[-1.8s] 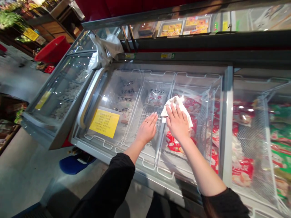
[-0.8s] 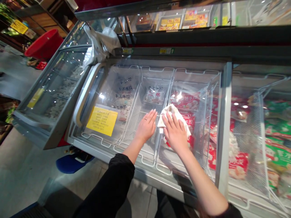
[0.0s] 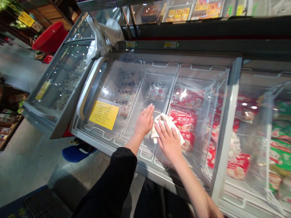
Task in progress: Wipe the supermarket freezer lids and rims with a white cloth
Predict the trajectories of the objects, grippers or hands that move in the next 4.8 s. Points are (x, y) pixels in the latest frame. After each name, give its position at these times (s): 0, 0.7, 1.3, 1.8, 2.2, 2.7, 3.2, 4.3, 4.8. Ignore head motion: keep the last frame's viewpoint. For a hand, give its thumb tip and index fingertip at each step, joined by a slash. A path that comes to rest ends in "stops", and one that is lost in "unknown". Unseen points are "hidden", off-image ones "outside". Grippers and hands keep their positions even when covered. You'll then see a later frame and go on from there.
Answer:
white cloth: (167, 128) (184, 127) (207, 120) (202, 168) (207, 131) (211, 125) (200, 117) (202, 76) (209, 123)
left hand: (151, 117)/(155, 106) (155, 121)/(163, 113) (169, 121)/(171, 109) (177, 119)/(180, 108) (174, 119)/(180, 108) (173, 120)/(180, 108) (172, 118)/(181, 106) (174, 94)/(180, 83) (174, 94)/(180, 84)
right hand: (158, 137)/(155, 124) (175, 136)/(174, 123) (192, 130)/(195, 116) (189, 173)/(192, 158) (191, 137)/(197, 123) (196, 128)/(198, 116) (191, 120)/(193, 108) (191, 84)/(191, 75) (196, 129)/(198, 115)

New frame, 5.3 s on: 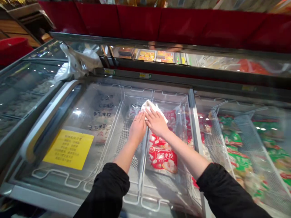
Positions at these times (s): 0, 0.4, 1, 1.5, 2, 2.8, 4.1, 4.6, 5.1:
white cloth: (152, 113) (168, 114) (131, 123) (116, 97) (121, 107) (98, 122) (77, 172) (66, 119) (53, 167)
sliding glass freezer lid with yellow notice: (118, 139) (118, 139) (116, 136) (112, 132) (120, 131) stops
left hand: (142, 122)/(145, 114) (118, 133)/(124, 124) (93, 123)/(101, 118) (80, 119)/(81, 109) (76, 125)/(78, 113) (68, 125)/(64, 112) (59, 164)/(55, 151) (11, 159)/(8, 145) (35, 156)/(33, 143)
right hand: (149, 120)/(147, 111) (160, 120)/(160, 111) (127, 130)/(124, 119) (110, 102)/(113, 95) (115, 111)/(118, 104) (93, 129)/(92, 120) (71, 183)/(65, 167) (57, 129)/(59, 116) (44, 178)/(43, 162)

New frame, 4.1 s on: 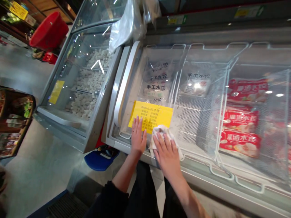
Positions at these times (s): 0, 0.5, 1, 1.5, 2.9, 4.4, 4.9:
white cloth: (164, 140) (137, 89) (138, 133) (143, 81) (163, 130) (212, 160) outside
sliding glass freezer lid with yellow notice: (202, 112) (202, 112) (202, 112) (202, 112) (202, 112) (202, 112) (206, 101)
left hand: (144, 131)/(141, 119) (115, 123)/(112, 111) (122, 122)/(121, 112) (124, 104)/(124, 90) (124, 102)/(130, 91) (153, 144)/(161, 133) (203, 161)/(207, 145)
right hand: (157, 148)/(155, 135) (130, 100)/(129, 87) (132, 140)/(128, 128) (135, 86)/(136, 78) (155, 134)/(158, 123) (197, 163)/(204, 149) outside

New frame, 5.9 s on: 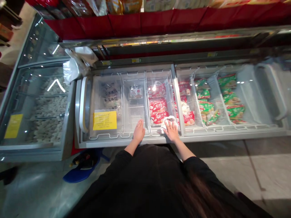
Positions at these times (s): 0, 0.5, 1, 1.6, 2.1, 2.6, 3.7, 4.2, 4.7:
white cloth: (169, 125) (165, 112) (191, 109) (183, 93) (199, 87) (186, 90) (186, 115) (186, 117) (186, 118)
left hand: (142, 128)/(143, 120) (144, 125)/(146, 116) (167, 116)/(166, 108) (178, 115)/(179, 105) (177, 99)/(177, 92) (176, 99)/(177, 91) (175, 116)/(177, 107) (171, 123)/(176, 115) (172, 123)/(177, 114)
right hand: (164, 128)/(164, 121) (161, 117)/(161, 110) (191, 115)/(187, 108) (182, 98)/(179, 92) (194, 90)/(195, 85) (184, 97)/(181, 90) (184, 122)/(180, 114) (186, 125)/(180, 118) (183, 125)/(179, 118)

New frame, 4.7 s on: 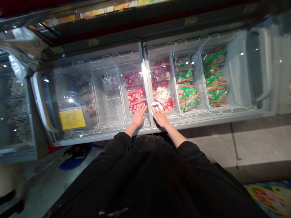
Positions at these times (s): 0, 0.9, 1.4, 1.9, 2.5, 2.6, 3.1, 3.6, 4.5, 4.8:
white cloth: (157, 109) (198, 115) (164, 120) (183, 118) (237, 109) (238, 109) (199, 115) (232, 111) (237, 104) (237, 101)
left hand: (142, 116)/(147, 106) (154, 121)/(153, 110) (151, 129)/(153, 118) (159, 128)/(162, 117) (196, 116)/(198, 107) (198, 116)/(199, 106) (182, 120)/(180, 112) (195, 117)/(193, 109) (232, 118)/(230, 109) (232, 113)/(230, 104)
right hand: (154, 117)/(151, 110) (194, 122)/(191, 115) (161, 128)/(158, 121) (179, 125)/(176, 117) (229, 115)/(230, 108) (229, 115)/(230, 107) (195, 125)/(189, 119) (226, 118)/(220, 111) (236, 111)/(227, 107) (237, 110)/(228, 104)

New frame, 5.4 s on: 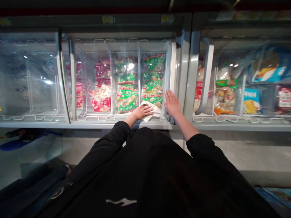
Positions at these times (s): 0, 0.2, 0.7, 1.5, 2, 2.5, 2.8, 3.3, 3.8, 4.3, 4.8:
white cloth: (151, 111) (155, 100) (156, 110) (153, 93) (159, 61) (153, 79) (156, 57) (147, 79) (149, 64) (132, 74) (152, 92)
left hand: (147, 115)/(156, 114) (153, 106)/(159, 101) (153, 114)/(161, 114) (155, 97)/(158, 90) (162, 67)/(164, 59) (156, 84)/(159, 76) (160, 61)/(162, 54) (149, 84)/(153, 77) (153, 70)/(153, 63) (137, 78)/(137, 71) (152, 97)/(156, 91)
right hand: (165, 102)/(165, 92) (167, 94)/(168, 83) (167, 80)/(170, 68) (166, 67)/(169, 57) (169, 68)/(169, 56) (168, 68)/(169, 56) (168, 68)/(169, 56) (167, 67)/(169, 57) (167, 65)/(169, 56) (168, 66)/(169, 55) (168, 66)/(168, 58)

